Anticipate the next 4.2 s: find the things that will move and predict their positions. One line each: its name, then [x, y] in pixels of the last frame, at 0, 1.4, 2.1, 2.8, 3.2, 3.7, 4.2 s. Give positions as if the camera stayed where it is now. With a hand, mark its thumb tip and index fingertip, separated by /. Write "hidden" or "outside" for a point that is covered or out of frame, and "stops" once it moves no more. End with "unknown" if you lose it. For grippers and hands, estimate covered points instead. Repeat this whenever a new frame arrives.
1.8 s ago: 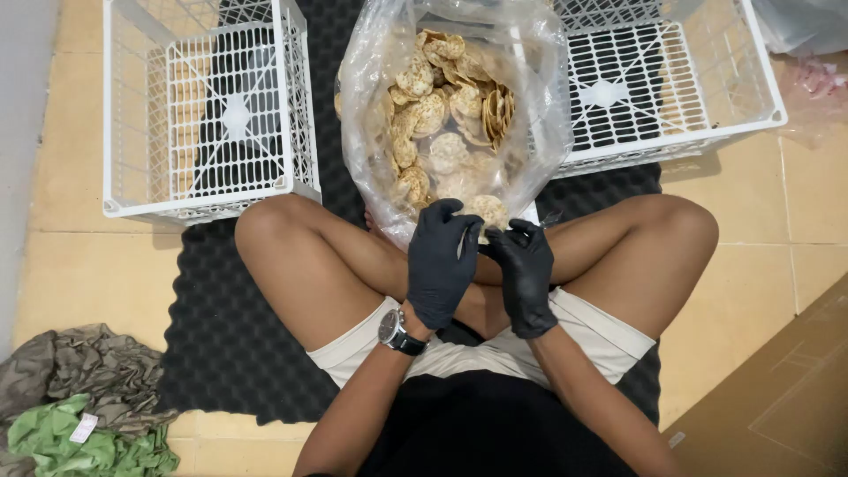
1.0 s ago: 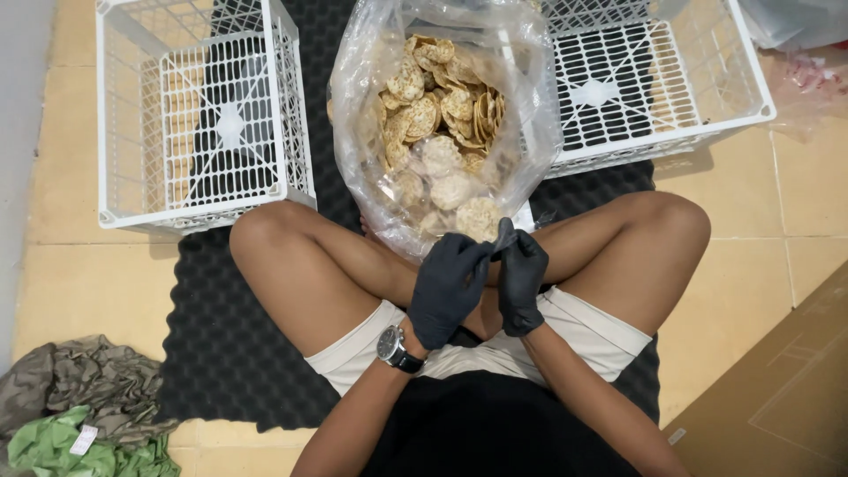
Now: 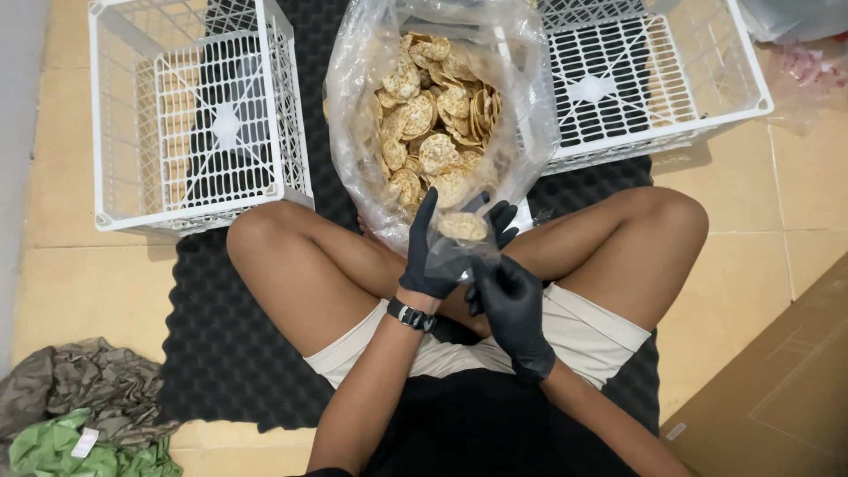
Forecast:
small clear plastic bag of chips: [462, 241] [468, 234] [467, 231] [452, 240] [426, 240] [419, 234] [419, 229]
left hand: [438, 189]/[494, 193] [441, 187]/[493, 187] [457, 196]/[481, 200] [431, 185]/[469, 185] [415, 187]/[453, 180] [404, 185]/[441, 177] [398, 183]/[437, 173]
right hand: [470, 263]/[468, 281] [477, 274]/[516, 252] [465, 269]/[462, 245] [426, 321]/[430, 303] [476, 156]/[461, 136] [427, 137]/[422, 123] [450, 137]/[439, 114]

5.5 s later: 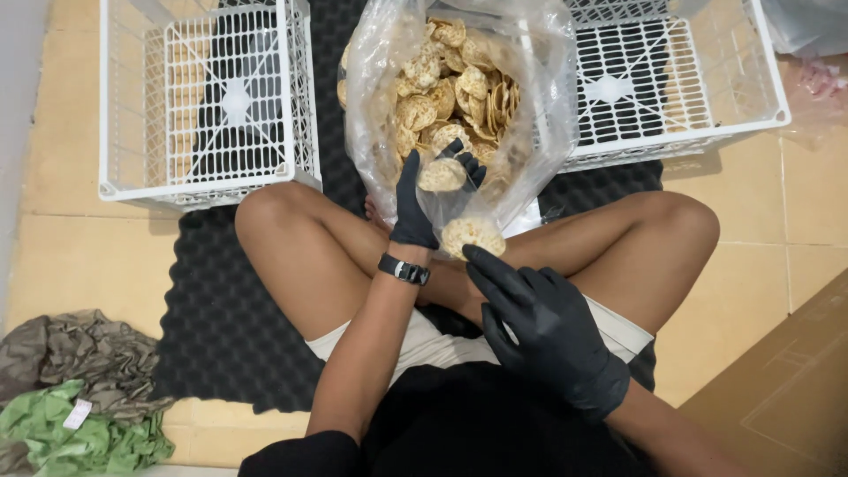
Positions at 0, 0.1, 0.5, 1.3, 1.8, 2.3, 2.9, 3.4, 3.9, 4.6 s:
small clear plastic bag of chips: [448, 201] [448, 202] [456, 209] [479, 224] [470, 223] [449, 220] [450, 214] [444, 211] stops
round tempeh chip: [472, 238] [479, 229] [460, 230] [469, 204] [463, 203] hidden hidden hidden hidden hidden
round tempeh chip: hidden hidden hidden hidden hidden hidden [495, 106] [498, 117] [527, 173] [481, 242]
left hand: [416, 152]/[461, 144] [418, 152]/[460, 138] [415, 153]/[456, 140] [441, 174]/[482, 167] [445, 171]/[489, 172] [424, 174]/[466, 175] [423, 161]/[461, 164] [422, 168]/[456, 166] [424, 167]/[459, 162] [405, 164]/[445, 161]
right hand: [491, 297]/[472, 250] [492, 298]/[481, 256] [485, 311]/[476, 255] [479, 257]/[464, 233] [472, 266]/[468, 247] [525, 169]/[512, 146] [492, 150]/[487, 120] [495, 156]/[499, 128] [561, 220]/[572, 180] [499, 301]/[486, 260]

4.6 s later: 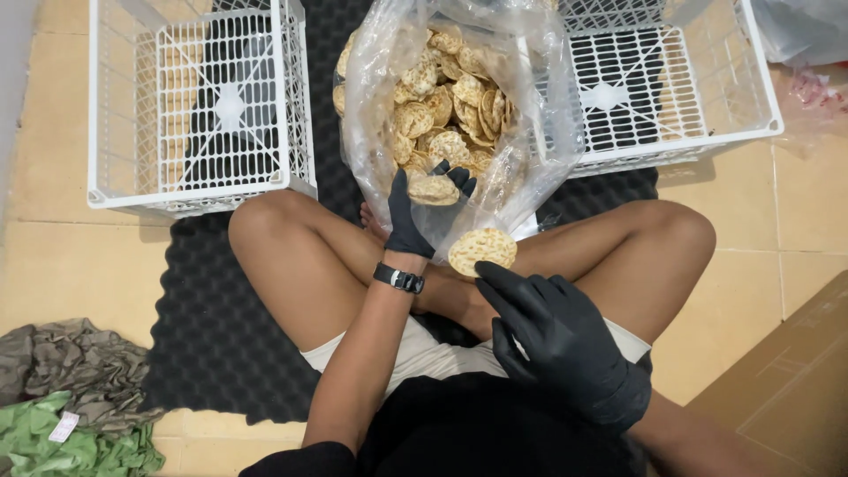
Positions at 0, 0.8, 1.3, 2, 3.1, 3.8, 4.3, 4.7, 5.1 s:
small clear plastic bag of chips: [441, 215] [460, 229] [488, 234] [480, 232] [516, 201] [480, 225] [479, 228] [470, 233] [442, 218]
round tempeh chip: [482, 252] [466, 239] [478, 214] [470, 219] hidden hidden hidden hidden hidden
left hand: [403, 170]/[444, 167] [426, 172]/[473, 169] [456, 176]/[491, 177] [432, 166]/[490, 163] [412, 174]/[491, 180] [440, 175]/[482, 176] [452, 181]/[483, 176] [453, 180]/[492, 180] [419, 164]/[458, 164]
right hand: [500, 312]/[487, 271] [463, 305]/[475, 251] [470, 280]/[473, 252] [474, 283]/[476, 274] [531, 248]/[515, 229] [485, 285]/[474, 245] [494, 284]/[476, 276] [549, 257]/[564, 217] [492, 161]/[471, 152]

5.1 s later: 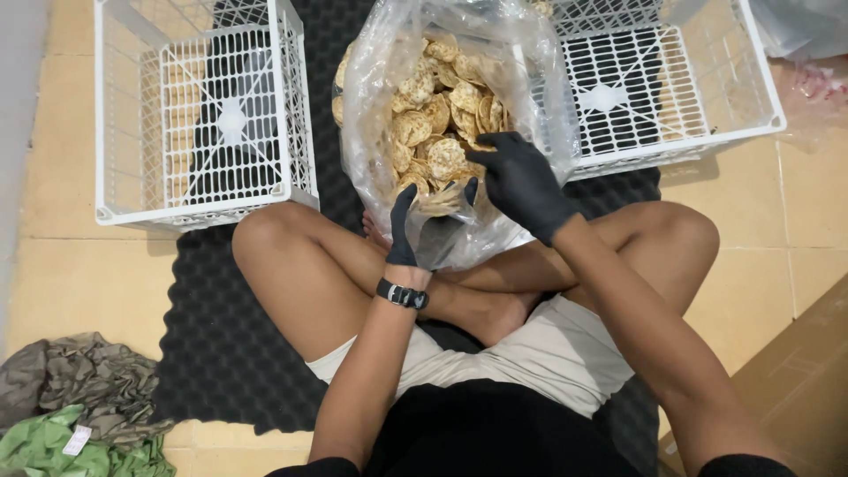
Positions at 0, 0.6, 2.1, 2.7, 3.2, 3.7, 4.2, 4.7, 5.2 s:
small clear plastic bag of chips: [441, 225] [441, 226] [444, 224] [455, 229] [469, 232] [470, 236] [465, 236] [473, 233] [483, 229]
round tempeh chip: hidden [487, 163] [463, 270] [460, 246] [464, 227] [467, 226] [462, 226] [465, 226] hidden
left hand: [416, 173]/[456, 171] [415, 184]/[450, 182] [401, 178]/[429, 172] [418, 185]/[444, 178] [431, 188]/[470, 186] [440, 181]/[484, 181] [430, 167]/[477, 156] [437, 177]/[471, 164] [448, 179]/[485, 168]
right hand: [489, 168]/[468, 160] [510, 186]/[488, 159] [480, 320]/[464, 291] [479, 304]/[484, 288] [497, 269]/[476, 252] [481, 283]/[464, 268] [474, 302]/[467, 283] [474, 290]/[484, 264] [470, 280]/[475, 248]

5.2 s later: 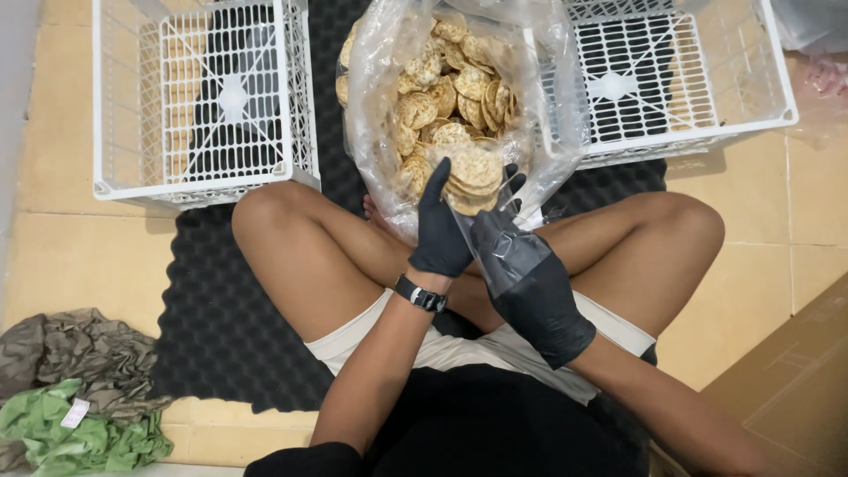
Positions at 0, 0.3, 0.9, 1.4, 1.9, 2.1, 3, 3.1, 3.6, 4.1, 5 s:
small clear plastic bag of chips: [486, 215] [486, 221] [476, 219] [452, 200] [454, 181] [458, 172] [458, 172] [460, 172] [475, 185] [487, 177] [495, 177]
round tempeh chip: hidden hidden hidden hidden [490, 96] [508, 114] [470, 194] [471, 195] [470, 192] [478, 188] [485, 177]
left hand: [453, 163]/[490, 153] [462, 166]/[497, 162] [457, 172]/[492, 176] [426, 156]/[458, 159] [427, 137]/[463, 134] [429, 133]/[466, 129] [416, 127]/[461, 119] [419, 127]/[459, 116] [430, 134]/[474, 128] [452, 129]/[491, 133] [455, 141]/[494, 141]
right hand: [471, 266]/[478, 233] [475, 277]/[491, 255] [480, 274]/[468, 258] [522, 156]/[502, 139] [490, 150]/[482, 116] [530, 141]/[518, 112] [495, 240]/[482, 204] [486, 242]/[480, 209] [474, 237]/[483, 223] [504, 214]/[498, 196] [519, 196]/[511, 197]

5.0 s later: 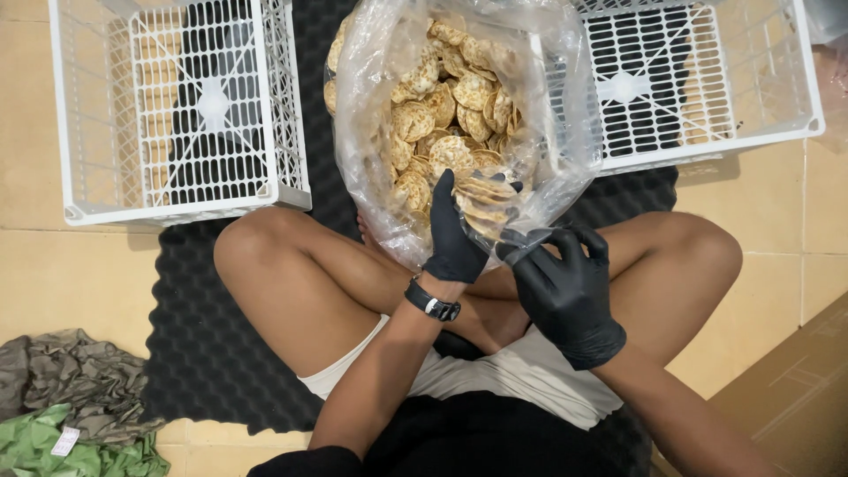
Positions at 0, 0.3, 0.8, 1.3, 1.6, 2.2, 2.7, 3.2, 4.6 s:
small clear plastic bag of chips: [496, 216] [498, 214] [488, 224] [476, 230] [479, 229] [480, 228] [432, 203] [429, 194] [444, 230]
round tempeh chip: hidden hidden hidden hidden hidden hidden hidden [473, 121] [491, 340]
left hand: [452, 169]/[494, 165] [461, 169]/[499, 166] [464, 162]/[502, 166] [460, 164]/[496, 164] [463, 164]/[496, 167] [458, 168]/[498, 173] [419, 158]/[462, 154] [401, 164]/[436, 155] [394, 189]/[434, 173]
right hand: [523, 252]/[513, 249] [512, 243]/[502, 243] [508, 278]/[494, 265] [500, 288]/[549, 252] [524, 259]/[514, 237] [521, 236]/[532, 208] [492, 157]/[477, 137] [476, 163]/[464, 129] [518, 364]/[524, 364]

